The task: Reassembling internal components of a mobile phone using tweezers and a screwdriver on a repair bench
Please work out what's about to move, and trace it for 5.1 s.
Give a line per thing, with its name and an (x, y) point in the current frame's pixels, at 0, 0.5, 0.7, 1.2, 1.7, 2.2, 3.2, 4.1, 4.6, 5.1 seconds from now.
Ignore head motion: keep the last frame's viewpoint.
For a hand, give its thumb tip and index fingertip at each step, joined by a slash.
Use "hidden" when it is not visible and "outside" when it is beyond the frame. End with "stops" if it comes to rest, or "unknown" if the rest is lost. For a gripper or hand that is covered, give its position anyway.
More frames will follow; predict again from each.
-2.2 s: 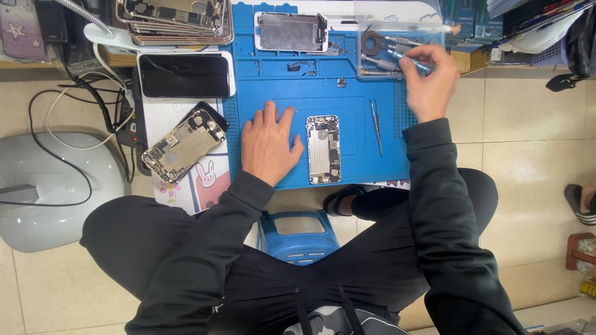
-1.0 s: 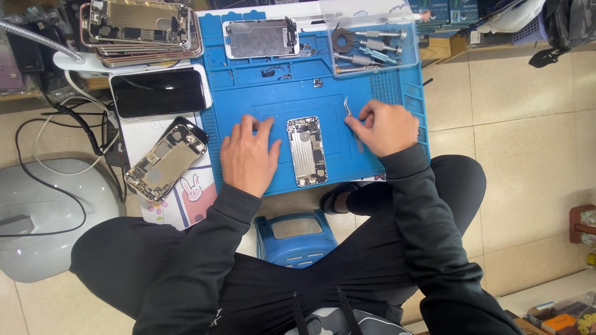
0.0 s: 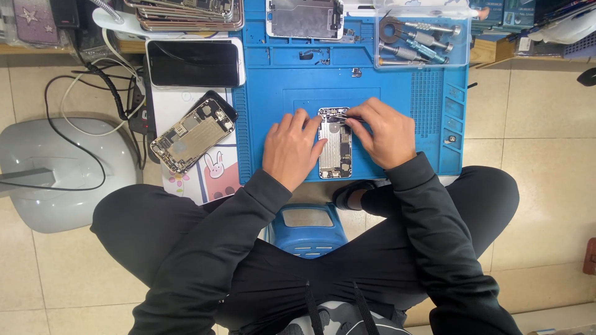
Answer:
curved metal tweezers: (352, 116) (351, 117) (350, 118) (352, 102) (335, 88) (335, 88) (353, 87) (381, 83) (355, 91) (337, 104)
tiny metal bracket: hidden hidden hidden (328, 99) (306, 88) stops
left hand: (323, 140)/(318, 120) (323, 141)/(318, 121) (323, 140)/(318, 120) (324, 142)/(318, 120) (325, 143)/(318, 119) (325, 144)/(318, 119) (323, 135)/(316, 117) (298, 98)/(301, 95) (295, 99)/(299, 95) (302, 117)/(304, 108)
right hand: (348, 117)/(349, 115) (345, 117)/(348, 117) (346, 117)/(347, 118) (350, 99)/(346, 102) (329, 83)/(328, 86) (330, 85)/(328, 85) (356, 84)/(351, 76) (370, 88)/(379, 75) (349, 92)/(347, 88) (326, 102)/(324, 103)

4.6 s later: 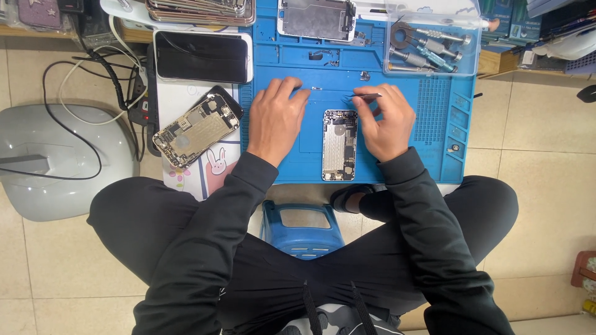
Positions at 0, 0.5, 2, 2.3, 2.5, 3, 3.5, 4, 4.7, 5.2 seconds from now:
curved metal tweezers: (365, 96) (345, 107) (346, 99) (348, 99) (348, 99) (343, 108) (339, 109) (341, 100) stops
left hand: (303, 100)/(306, 96) (308, 119)/(311, 110) (309, 119)/(311, 109) (308, 118)/(311, 110) (308, 119)/(312, 112) stops
right hand: (359, 96)/(356, 92) (334, 105)/(332, 106) (338, 95)/(334, 94) (339, 97)/(335, 94) (340, 97)/(335, 94) (331, 103)/(330, 101) (329, 104)/(326, 103) (331, 95)/(327, 94) stops

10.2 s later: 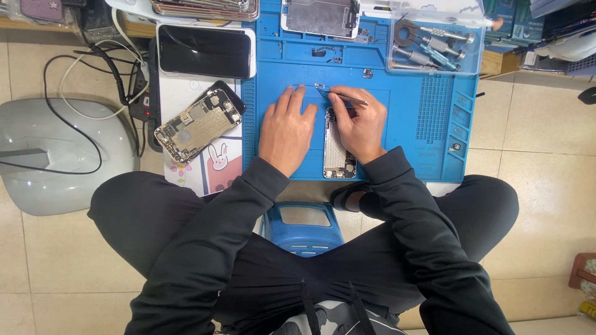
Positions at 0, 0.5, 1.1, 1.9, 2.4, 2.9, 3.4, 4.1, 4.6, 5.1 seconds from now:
curved metal tweezers: (343, 96) (343, 97) (346, 97) (383, 137) (396, 121) (356, 132) stops
left hand: (311, 118)/(313, 109) (312, 118)/(313, 109) (311, 118)/(313, 109) (337, 137)/(337, 116) (337, 137)/(333, 113) (338, 137)/(329, 109) (338, 137)/(329, 109) (338, 137)/(329, 109) (337, 136)/(333, 113) (337, 137)/(331, 117)
right hand: (333, 92)/(330, 90) (333, 92)/(330, 91) (337, 93)/(333, 92) (374, 135)/(372, 129) (383, 126)/(391, 116) (351, 126)/(352, 123) (347, 128)/(349, 125) (346, 125)/(348, 122) (354, 125)/(355, 124) (351, 124)/(352, 122)

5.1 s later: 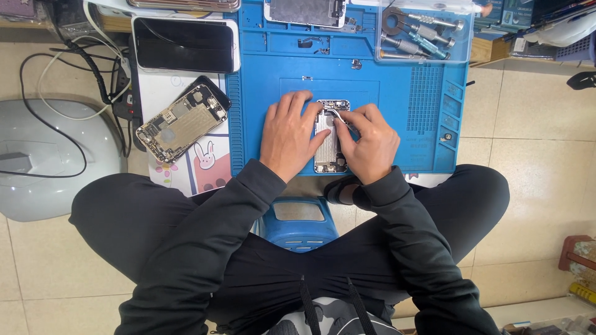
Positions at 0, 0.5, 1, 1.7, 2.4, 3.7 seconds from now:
curved metal tweezers: (345, 124) (344, 126) (344, 120) (346, 119) (383, 109) (401, 110)
right hand: (340, 117)/(341, 115) (338, 118)/(341, 113) (338, 117)/(340, 112) (339, 117)/(341, 113) (379, 104)/(380, 100) (444, 42)/(446, 41)

